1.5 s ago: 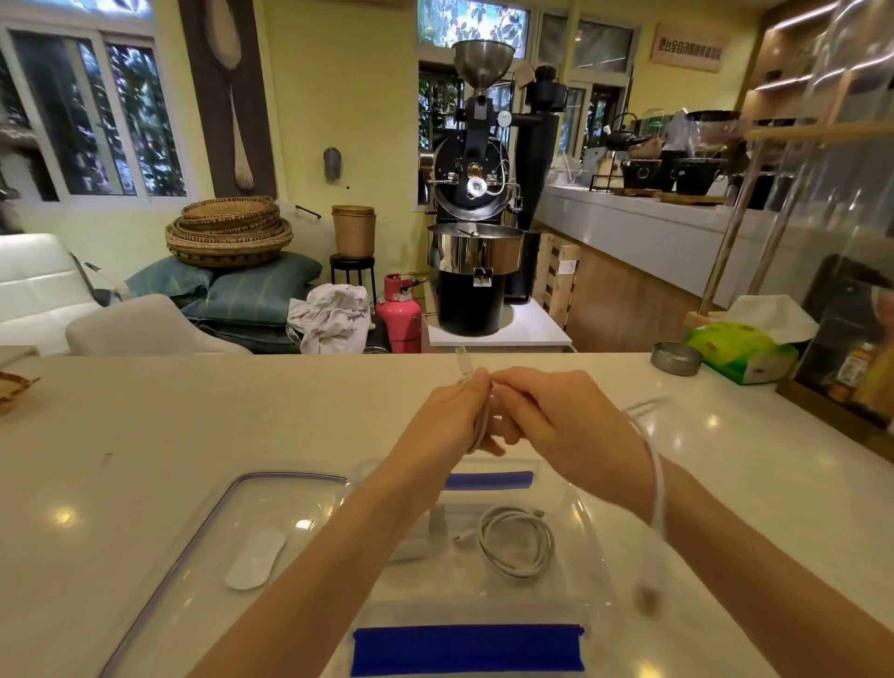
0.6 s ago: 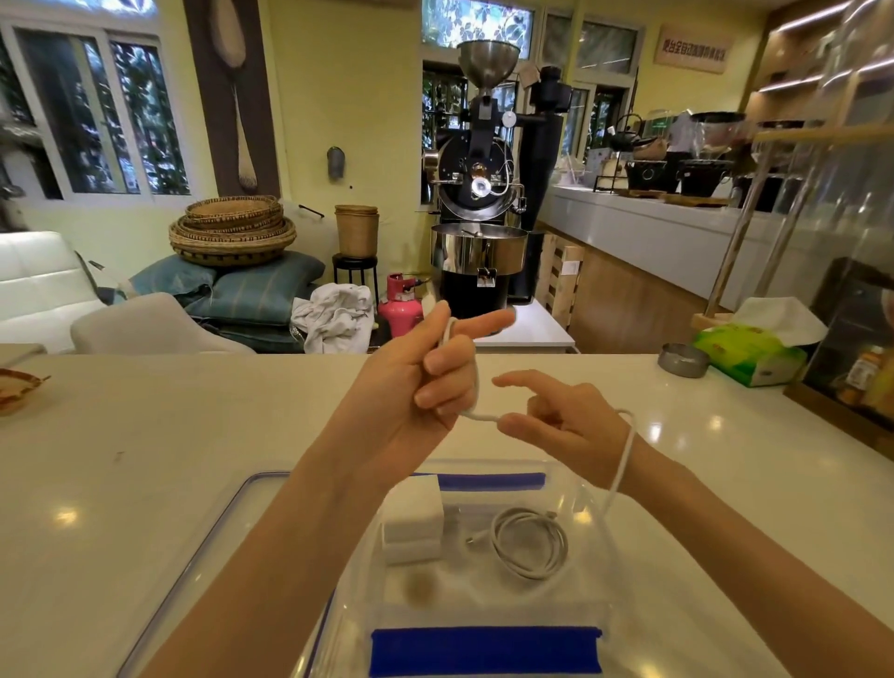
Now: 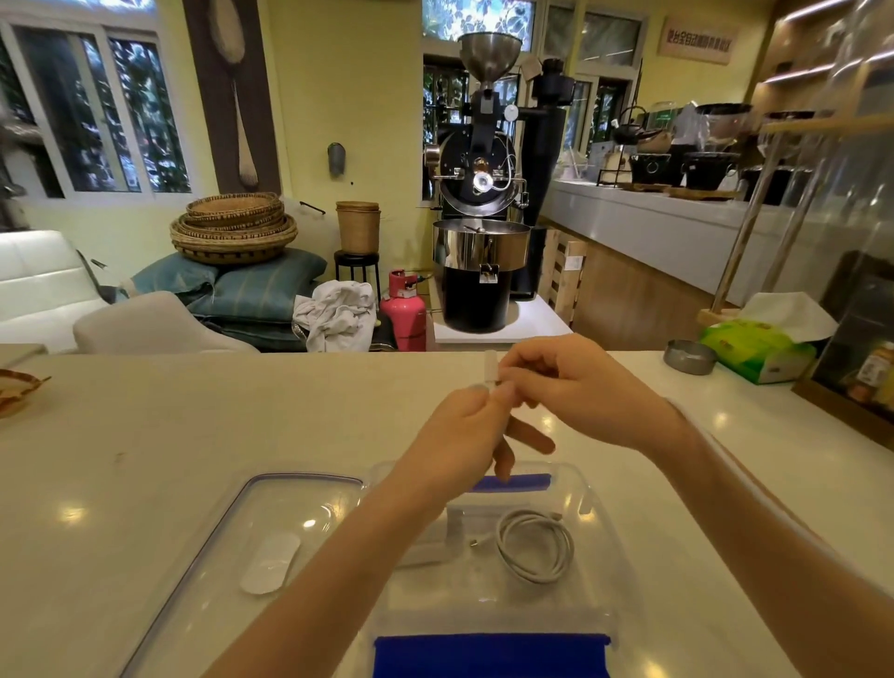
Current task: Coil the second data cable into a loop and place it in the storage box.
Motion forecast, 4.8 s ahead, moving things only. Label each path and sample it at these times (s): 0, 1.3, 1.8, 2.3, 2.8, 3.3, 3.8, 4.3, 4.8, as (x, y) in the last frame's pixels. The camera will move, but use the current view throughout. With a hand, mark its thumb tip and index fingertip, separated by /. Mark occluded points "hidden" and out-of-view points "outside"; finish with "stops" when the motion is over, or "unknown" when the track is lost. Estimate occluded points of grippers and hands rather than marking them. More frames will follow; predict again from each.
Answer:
white USB data cable: (496, 387) (460, 374) (465, 368) (529, 461) (490, 408) (490, 399) (505, 430) (504, 438) (495, 448)
left hand: (514, 374)/(543, 411) (441, 332)/(468, 335) (446, 303)/(492, 306) (561, 406)/(594, 451) (474, 359)/(519, 377) (469, 325)/(519, 338) (501, 366)/(540, 392) (488, 371)/(522, 396) (479, 384)/(521, 421)
right hand: (500, 366)/(489, 386) (526, 392)/(487, 424) (497, 453)/(532, 514) (532, 415)/(549, 436) (498, 430)/(472, 426) (505, 478)/(512, 511) (538, 406)/(518, 405) (512, 404)/(488, 434) (509, 420)/(503, 454)

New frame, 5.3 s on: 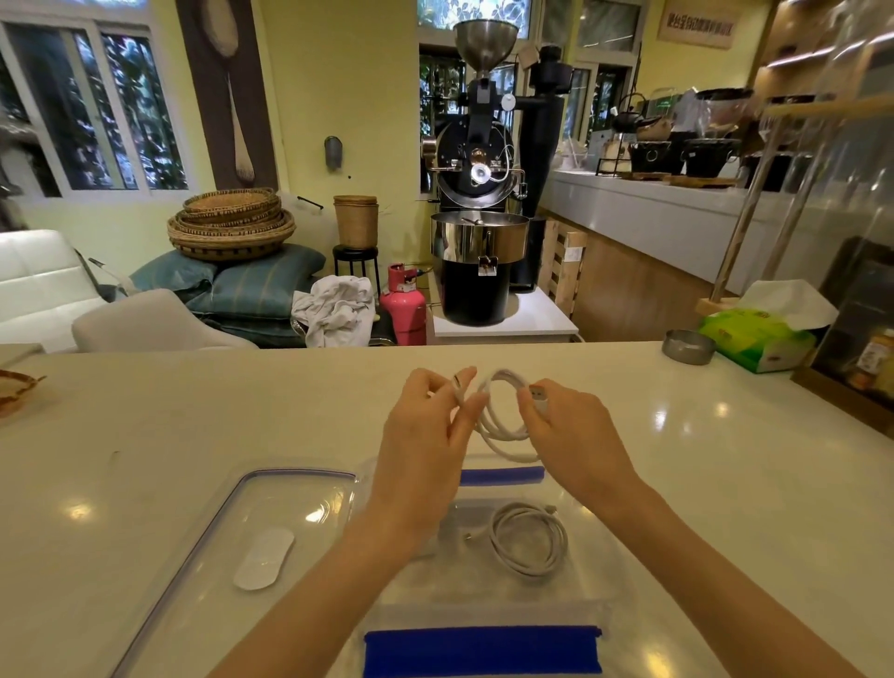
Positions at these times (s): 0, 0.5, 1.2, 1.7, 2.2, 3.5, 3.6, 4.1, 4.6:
white USB data cable: (506, 412) (504, 419) (491, 433) (481, 443) (488, 423) (473, 382) (477, 376) (474, 372) (488, 390)
left hand: (486, 388)/(481, 377) (501, 407)/(502, 402) (486, 421)/(471, 423) (466, 440)/(468, 444) (474, 406)/(480, 395) (454, 378)/(463, 375) (457, 375)/(467, 370) (455, 371)/(461, 367) (470, 380)/(480, 382)
right hand: (518, 384)/(518, 404) (509, 389)/(515, 403) (499, 396)/(496, 425) (493, 399)/(491, 435) (506, 386)/(499, 423) (548, 359)/(528, 359) (549, 365)/(537, 358) (549, 358)/(530, 347) (515, 403)/(491, 393)

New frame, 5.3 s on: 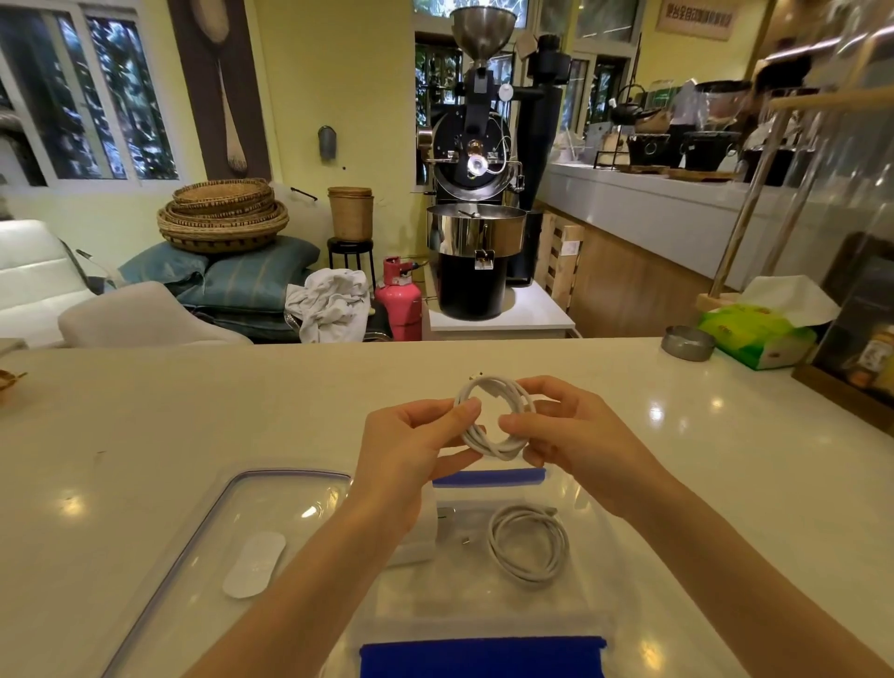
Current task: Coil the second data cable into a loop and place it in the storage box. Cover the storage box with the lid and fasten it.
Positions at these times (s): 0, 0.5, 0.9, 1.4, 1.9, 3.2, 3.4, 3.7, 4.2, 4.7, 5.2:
white USB data cable: (494, 415) (493, 416) (499, 416) (489, 422) (493, 428) (462, 504) (462, 534) (460, 576) stops
clear plastic lid with blue seal: (251, 568) (251, 568) (251, 568) (251, 568) (251, 568) (251, 568) (251, 568) (251, 568) (251, 568) (251, 568) (248, 588)
left hand: (480, 399)/(484, 405) (470, 399)/(476, 402) (479, 402)/(490, 399) (470, 404)/(478, 411) (483, 417)/(489, 426) (450, 484)/(449, 429) (452, 513)/(456, 492) (441, 563)/(440, 565) (426, 559)/(431, 559) (324, 518)/(350, 500) (125, 626)/(118, 596)
right hand: (491, 415)/(494, 387) (522, 381)/(495, 411) (516, 403)/(503, 398) (478, 446)/(485, 415) (500, 402)/(495, 371) (476, 485)/(465, 475) (474, 509)/(465, 499) (464, 556)/(452, 546) (457, 557)/(446, 542) (377, 435)/(364, 437) (313, 467)/(315, 462)

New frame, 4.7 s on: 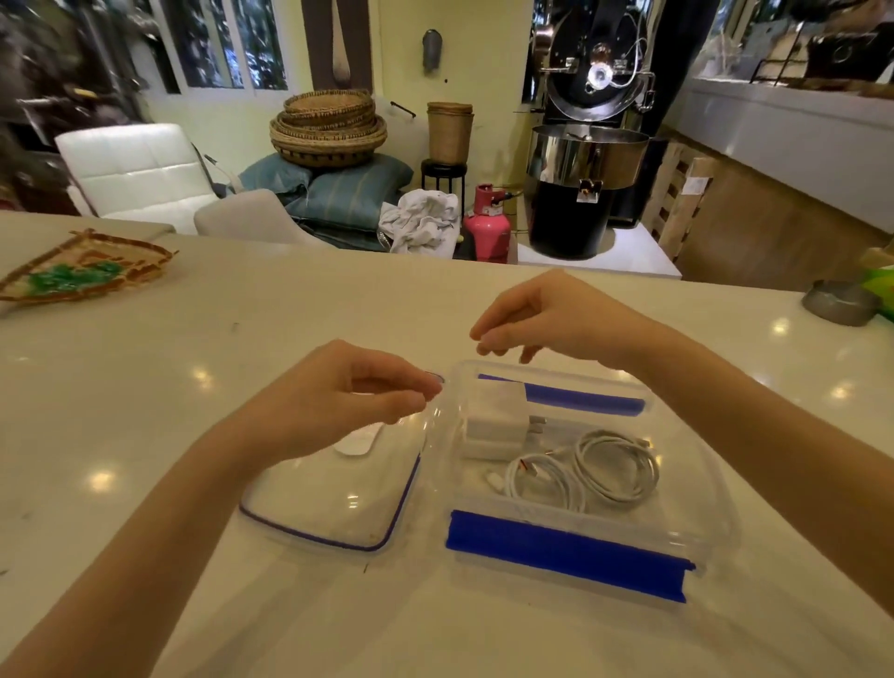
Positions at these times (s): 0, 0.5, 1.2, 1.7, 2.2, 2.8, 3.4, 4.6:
clear plastic lid with blue seal: (349, 454) (352, 450) (371, 303) (559, 299) (598, 407) (583, 427) (582, 432) (571, 435)
left hand: (431, 397)/(456, 386) (262, 455)/(256, 432) (294, 328)/(299, 306) (478, 315)/(478, 295) (544, 444)/(559, 401) (548, 504)/(550, 444) (556, 529)/(552, 461) (509, 584)/(512, 463)
right hand: (481, 336)/(468, 336) (410, 363)/(410, 361) (470, 224)/(464, 228) (707, 263)/(657, 271) (724, 482)/(729, 395) (724, 535)/(725, 421) (733, 555)/(728, 432) (629, 593)/(649, 493)

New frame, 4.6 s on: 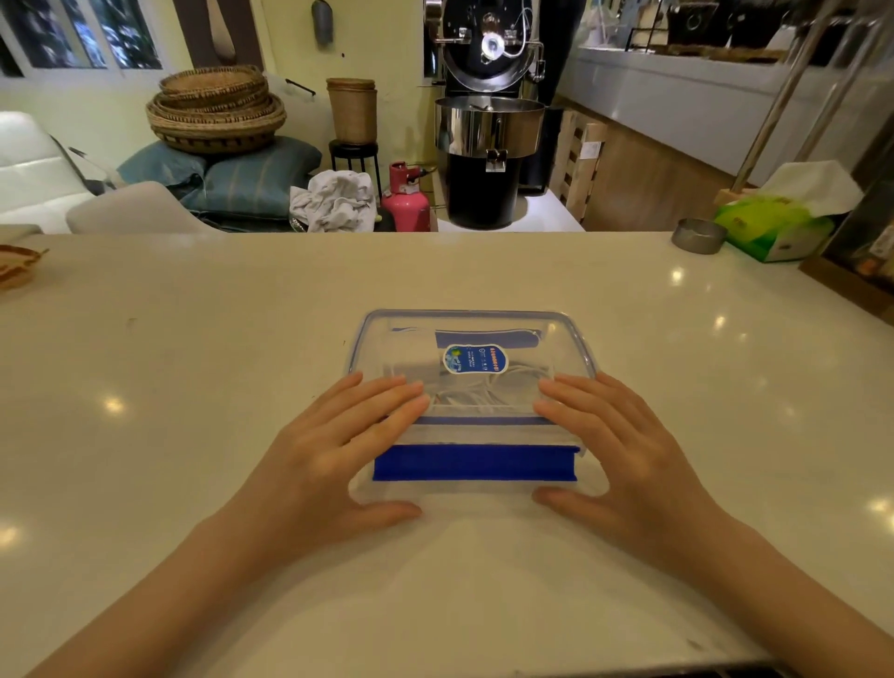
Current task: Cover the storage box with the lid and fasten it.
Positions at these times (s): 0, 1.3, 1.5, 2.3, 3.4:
left hand: (430, 494)/(421, 393) (415, 317)/(419, 305) (411, 303)/(412, 299) (411, 309)/(414, 330) (406, 300)/(411, 294)
right hand: (531, 482)/(537, 396) (546, 309)/(534, 298) (525, 301)/(514, 292) (532, 305)/(514, 325) (525, 300)/(516, 293)

